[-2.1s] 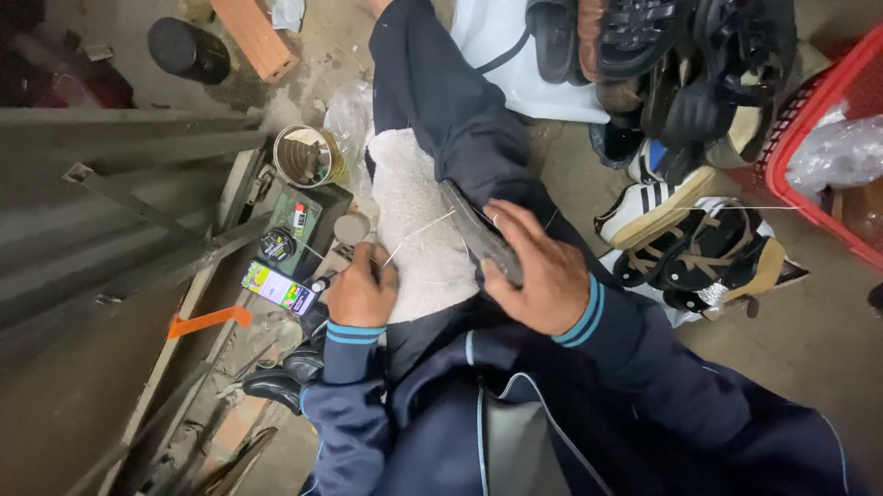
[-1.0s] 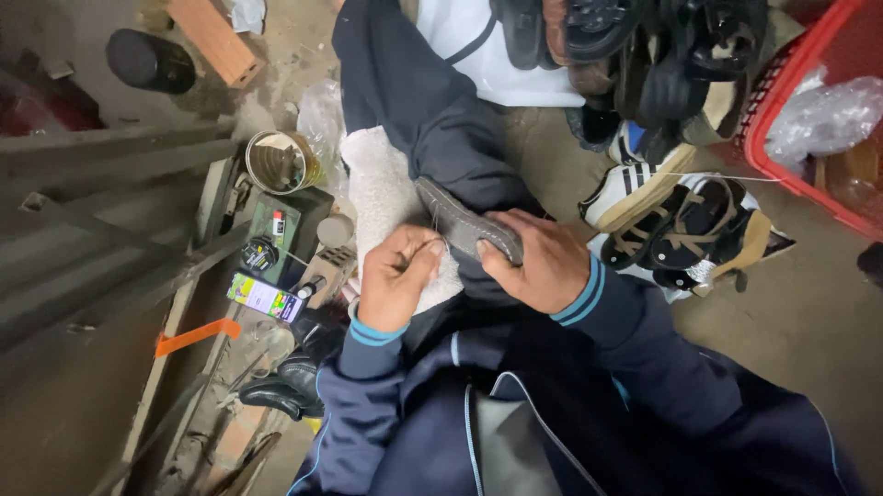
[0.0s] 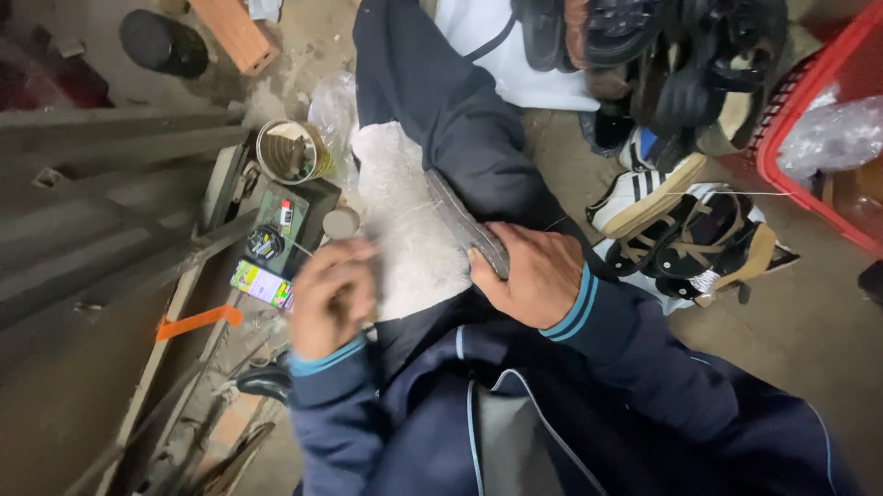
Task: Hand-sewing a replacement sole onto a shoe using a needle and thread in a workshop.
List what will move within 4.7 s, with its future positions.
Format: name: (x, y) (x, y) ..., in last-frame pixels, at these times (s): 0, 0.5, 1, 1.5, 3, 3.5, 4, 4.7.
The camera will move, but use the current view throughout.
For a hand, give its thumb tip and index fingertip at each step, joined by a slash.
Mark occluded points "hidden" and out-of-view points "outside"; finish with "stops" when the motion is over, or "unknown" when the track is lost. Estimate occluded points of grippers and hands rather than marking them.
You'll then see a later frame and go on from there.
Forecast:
shoe with grey stitched sole: (468, 225) (435, 252) (438, 247) (481, 238) (471, 238) (445, 253) (443, 252) (445, 259)
sewing awl needle: (424, 233) (422, 238) (419, 243) (442, 230) (426, 223) (416, 224) (414, 232) (411, 241)
white thread: (421, 209) (461, 215) (432, 219) (483, 211) (483, 211) (481, 230) (452, 213) (447, 220)
left hand: (347, 257)/(366, 259) (319, 292)/(317, 271) (423, 244)/(429, 228) (447, 230)/(450, 217) (408, 239)/(434, 217) (399, 240)/(423, 225) (413, 229)/(418, 227) (421, 245)/(410, 247)
right hand: (470, 255)/(487, 232) (537, 204)/(541, 215) (449, 331)/(460, 228) (469, 299)/(486, 215) (467, 274)/(472, 224) (515, 255)/(514, 231) (456, 219)/(463, 219) (460, 223)/(439, 190)

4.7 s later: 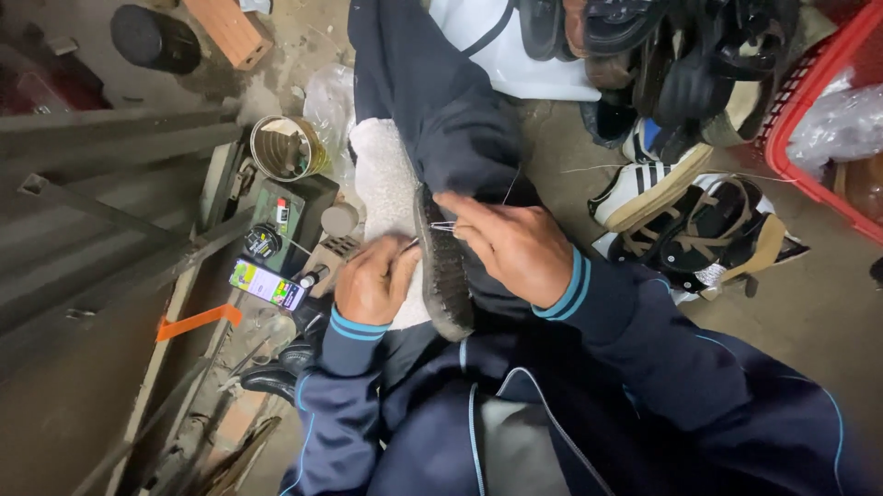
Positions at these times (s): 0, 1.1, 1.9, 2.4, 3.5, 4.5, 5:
shoe with grey stitched sole: (443, 265) (450, 262) (489, 242) (450, 269) (456, 262) (513, 218) (510, 218)
sewing awl needle: (410, 244) (405, 239) (440, 227) (251, 340) (437, 258) (473, 207) (470, 206)
white thread: (444, 226) (450, 231) (451, 217) (468, 256) (475, 241) (478, 199) (478, 199)
left hand: (419, 247)/(409, 249) (411, 236)/(415, 225) (451, 224)/(446, 219) (243, 343)/(250, 341) (443, 257)/(445, 236) (455, 242)/(472, 210) (451, 242)/(468, 210)
right hand: (458, 227)/(436, 194) (452, 324)/(458, 236) (503, 277)/(518, 258) (471, 343)/(494, 288) (481, 347)/(471, 234) (541, 217)/(526, 201) (537, 215)/(523, 203)

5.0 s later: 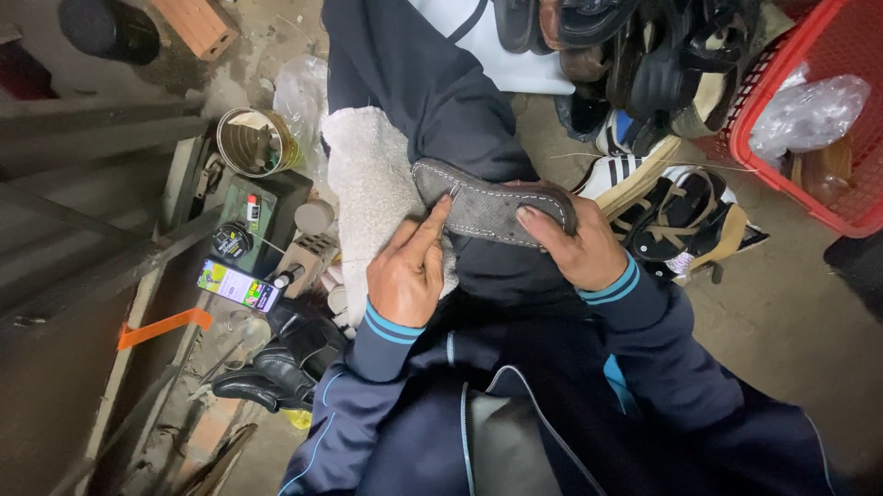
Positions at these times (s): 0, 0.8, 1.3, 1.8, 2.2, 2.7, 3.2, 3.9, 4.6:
shoe with grey stitched sole: (491, 208) (461, 236) (430, 252) (428, 255) (431, 258) (424, 263) (415, 277) (464, 238) (434, 259)
sewing awl needle: (450, 197) (421, 220) hidden hidden hidden (336, 278) (366, 262) (413, 237) (221, 340)
white thread: (457, 189) (457, 189) (437, 232) (433, 238) (427, 224) (433, 233) (436, 249) (428, 225) (481, 205)
left hand: (432, 234)/(448, 201) (385, 251)/(422, 228) (379, 243)/(408, 225) (400, 233)/(403, 245) (407, 236)/(406, 241) (357, 285)/(326, 298) (383, 258)/(383, 260) (411, 238)/(409, 264) (231, 339)/(236, 341)
right hand: (517, 205)/(503, 192) (468, 272)/(469, 226) (468, 293)/(467, 255) (451, 256)/(451, 254) (436, 228)/(423, 213) (454, 240)/(436, 217) (482, 322)/(458, 333) (479, 279)/(493, 249) (601, 148)/(613, 155)

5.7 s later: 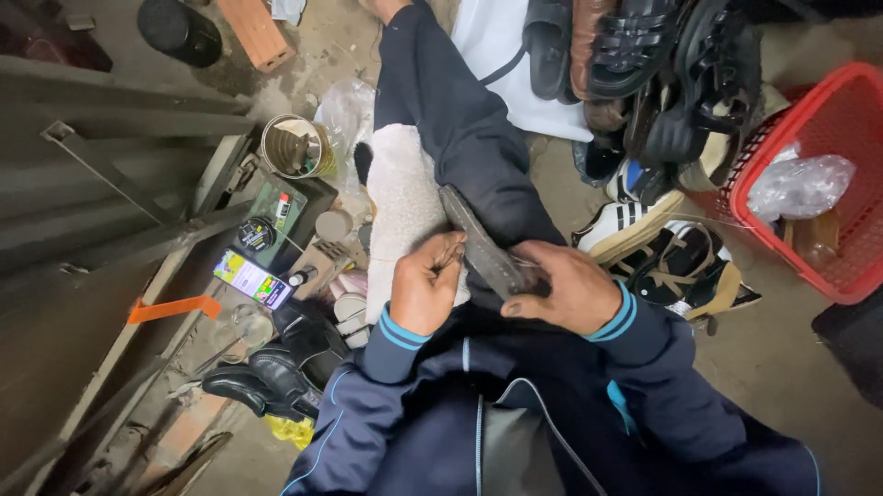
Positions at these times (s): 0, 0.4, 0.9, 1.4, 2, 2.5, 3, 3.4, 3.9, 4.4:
shoe with grey stitched sole: (483, 245) (512, 238) (521, 233) (521, 232) (496, 241) (471, 252) (464, 256) (466, 259) (468, 252) (454, 257)
sewing awl needle: (450, 254) (457, 237) (478, 227) (476, 227) (461, 240) hidden hidden hidden hidden (355, 286)
white thread: (517, 259) (475, 219) (531, 205) (531, 205) (531, 205) (477, 240) (463, 237) (458, 235) (464, 230) (452, 242)
left hand: (454, 253)/(465, 234) (464, 251)/(462, 218) (476, 255)/(494, 231) (469, 255)/(491, 233) (429, 263)/(460, 243) (420, 251)/(455, 237) (425, 245)/(443, 237) (442, 243)/(444, 248) (438, 234)/(437, 239) (390, 277)/(361, 297)
right hand: (501, 307)/(511, 258) (539, 248)/(541, 223) (561, 236)/(549, 218) (559, 236)/(548, 220) (500, 268)/(507, 236) (499, 261)/(501, 235) (483, 242)/(478, 238) (472, 237)/(456, 225) (484, 236)/(471, 196) (478, 249)/(468, 239)

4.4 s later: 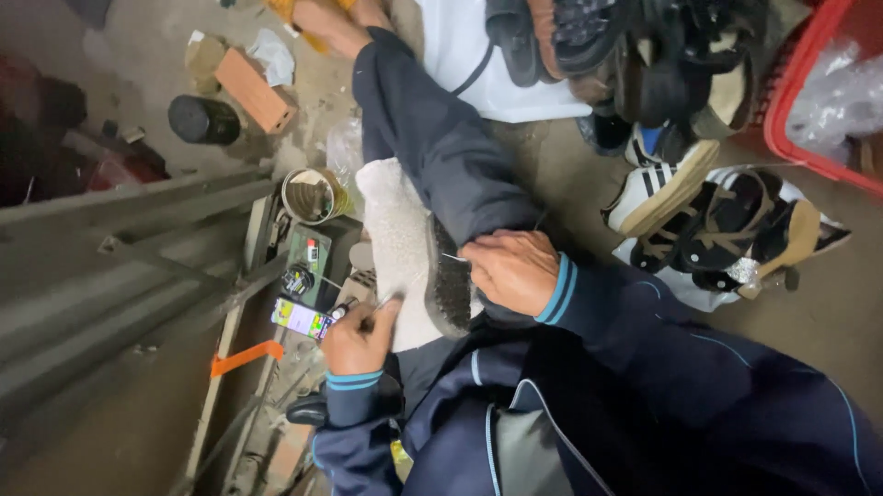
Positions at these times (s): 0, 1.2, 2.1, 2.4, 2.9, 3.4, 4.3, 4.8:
shoe with grey stitched sole: (447, 277) (460, 269) (469, 263) (465, 263) (446, 281) (451, 271) (489, 242) (489, 241)
sewing awl needle: (370, 320) (435, 266) (441, 273) (440, 270) (438, 276) (435, 283) (451, 255) (450, 255)
white thread: (454, 258) (450, 253) (450, 257) (447, 252) (488, 246) (477, 277) (460, 242) (460, 242)
left hand: (400, 305)/(380, 328) (436, 271)/(434, 259) (442, 273)/(444, 273) (449, 277)/(446, 281) (287, 357)/(278, 354) (438, 288)/(441, 269) (444, 282)/(453, 257) (452, 279)/(460, 256)
right hand: (471, 264)/(461, 255) (481, 295)/(474, 246) (481, 288)/(490, 251) (471, 290)/(485, 254) (548, 229)/(557, 256) (473, 328)/(479, 265) (513, 253)/(530, 273) (513, 250)/(531, 275)

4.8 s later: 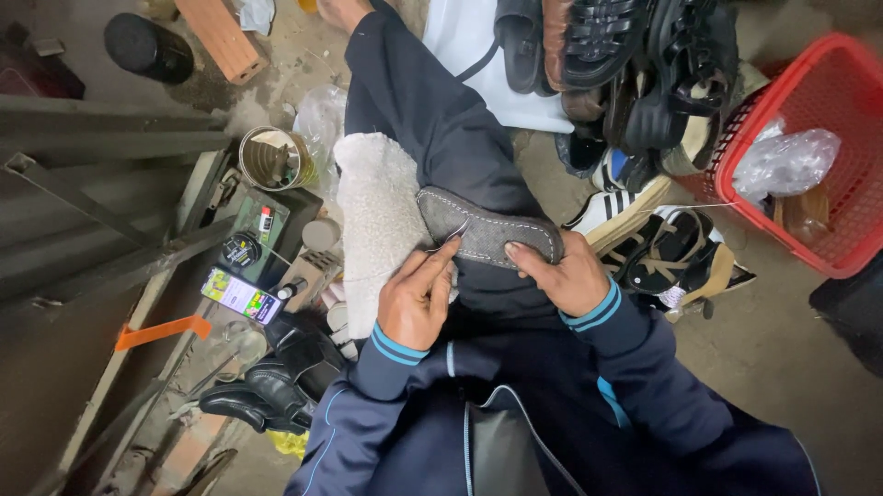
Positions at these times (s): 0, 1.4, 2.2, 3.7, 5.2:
shoe with grey stitched sole: (488, 230) (431, 258) (427, 257) (440, 255) (472, 245)
sewing awl needle: (450, 238) hidden hidden (353, 286) (399, 268)
white thread: (462, 226) (448, 241) (433, 234) (445, 244) (434, 237)
left hand: (447, 264)/(460, 240) (407, 252)/(413, 240) (407, 249)/(407, 242) (376, 272)/(359, 301) (415, 260)/(418, 257)
right hand: (510, 242)/(522, 271) (471, 257)/(465, 255) (452, 236)/(438, 229) (474, 257)/(457, 260) (482, 279)/(523, 292)

